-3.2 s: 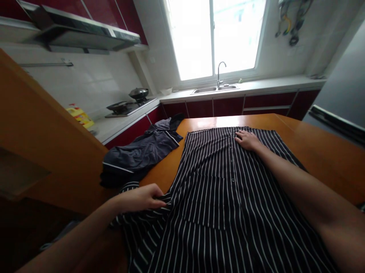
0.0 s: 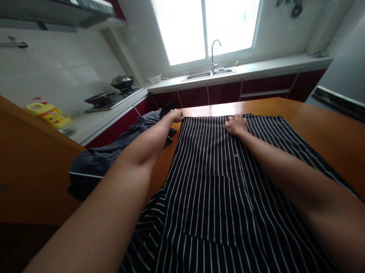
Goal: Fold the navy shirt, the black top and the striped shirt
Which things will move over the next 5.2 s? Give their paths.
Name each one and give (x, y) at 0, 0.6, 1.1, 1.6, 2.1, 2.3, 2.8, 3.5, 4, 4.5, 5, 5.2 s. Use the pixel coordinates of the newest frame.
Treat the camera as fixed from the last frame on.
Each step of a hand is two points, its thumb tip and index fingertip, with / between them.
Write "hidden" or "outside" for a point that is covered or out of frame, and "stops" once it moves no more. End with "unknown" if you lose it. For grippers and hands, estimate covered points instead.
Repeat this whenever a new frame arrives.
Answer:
black shirt with white stripes: (244, 190) (244, 190) (242, 189) (243, 189) (244, 189) (243, 189) (240, 189) (237, 203) (237, 206) (240, 210) (242, 217) (243, 215)
left hand: (185, 121)/(182, 118) (193, 125)/(188, 121) (187, 124)/(183, 126) (184, 121)/(182, 118) (202, 126)/(196, 121) (197, 124)/(190, 121) (217, 129)/(215, 123) (201, 144)/(199, 135) (202, 159)/(199, 148) (178, 155)/(176, 153) (177, 165)/(174, 167) (174, 162)/(169, 164)
right hand: (226, 121)/(229, 120) (226, 121)/(229, 121) (226, 121)/(229, 121) (226, 121)/(229, 120) (226, 121)/(229, 121) (226, 121)/(229, 121) (233, 122)/(234, 116) (262, 139)/(263, 132) (241, 163)/(242, 151) stops

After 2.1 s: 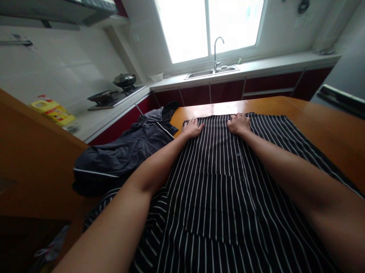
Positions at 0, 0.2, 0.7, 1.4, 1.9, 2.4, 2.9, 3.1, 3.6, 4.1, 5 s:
black shirt with white stripes: (245, 188) (244, 188) (241, 188) (238, 201) (238, 205) (241, 209) (244, 216) (244, 214) (243, 211) (246, 210) (248, 205)
left hand: (204, 124)/(198, 120) (199, 122)/(192, 119) (220, 127)/(217, 121) (203, 142)/(201, 134) (203, 157)/(201, 146) (180, 153)/(178, 151) (179, 163)/(176, 165) (176, 160)/(171, 162) (170, 162)/(167, 161) (195, 160)/(187, 149) (194, 161)/(196, 155)
right hand: (228, 120)/(231, 119) (228, 120)/(231, 119) (235, 120)/(237, 114) (265, 138)/(267, 131) (244, 162)/(244, 150) (245, 162)/(246, 151) (246, 162)/(246, 151) (246, 162)/(247, 152) (247, 162)/(247, 151) (247, 162)/(247, 151) (197, 146)/(193, 139)

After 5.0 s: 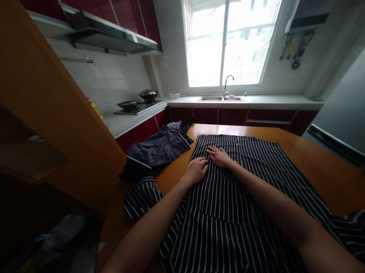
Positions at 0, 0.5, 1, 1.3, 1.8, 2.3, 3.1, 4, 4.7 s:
left hand: (207, 165)/(208, 162) (194, 164)/(195, 162) (198, 156)/(196, 159) (201, 157)/(198, 159) (201, 155)/(199, 159) (197, 155)/(192, 160) (191, 171)/(186, 165) (176, 197)/(174, 189) unknown

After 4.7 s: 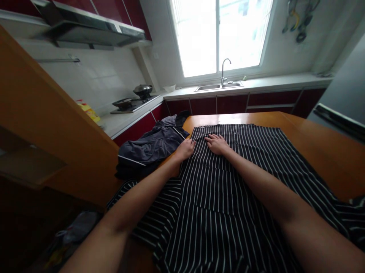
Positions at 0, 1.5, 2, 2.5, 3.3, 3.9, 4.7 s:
black shirt with white stripes: hidden (236, 196) (238, 195) (238, 197) (240, 203) (244, 205) (243, 205)
right hand: (207, 142)/(205, 138) (207, 142)/(204, 137) (209, 141)/(206, 136) (215, 162)/(212, 154) (215, 164)/(214, 155) stops

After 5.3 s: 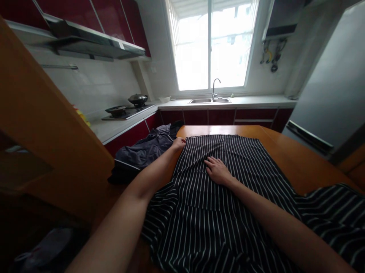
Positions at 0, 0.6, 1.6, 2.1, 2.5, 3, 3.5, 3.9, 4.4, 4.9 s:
black shirt with white stripes: (228, 202) (228, 202) (227, 199) (229, 207) (229, 210) (228, 209) (221, 201) (224, 197) (224, 196) (227, 204)
left hand: (187, 146)/(186, 144) (196, 139)/(195, 135) (194, 162)/(196, 155) (167, 198)/(173, 183) (150, 207)/(161, 193) (208, 180)/(209, 169) (208, 148)/(206, 144) (214, 141)/(212, 137) (212, 145)/(211, 140) (214, 164)/(215, 156)
right hand: (206, 168)/(205, 161) (206, 168)/(204, 161) (212, 164)/(210, 156) (197, 198)/(193, 184) (191, 219)/(186, 195) (203, 210)/(192, 202) (224, 153)/(225, 147) (231, 140)/(233, 136) (234, 142)/(234, 137) (233, 157)/(231, 149)

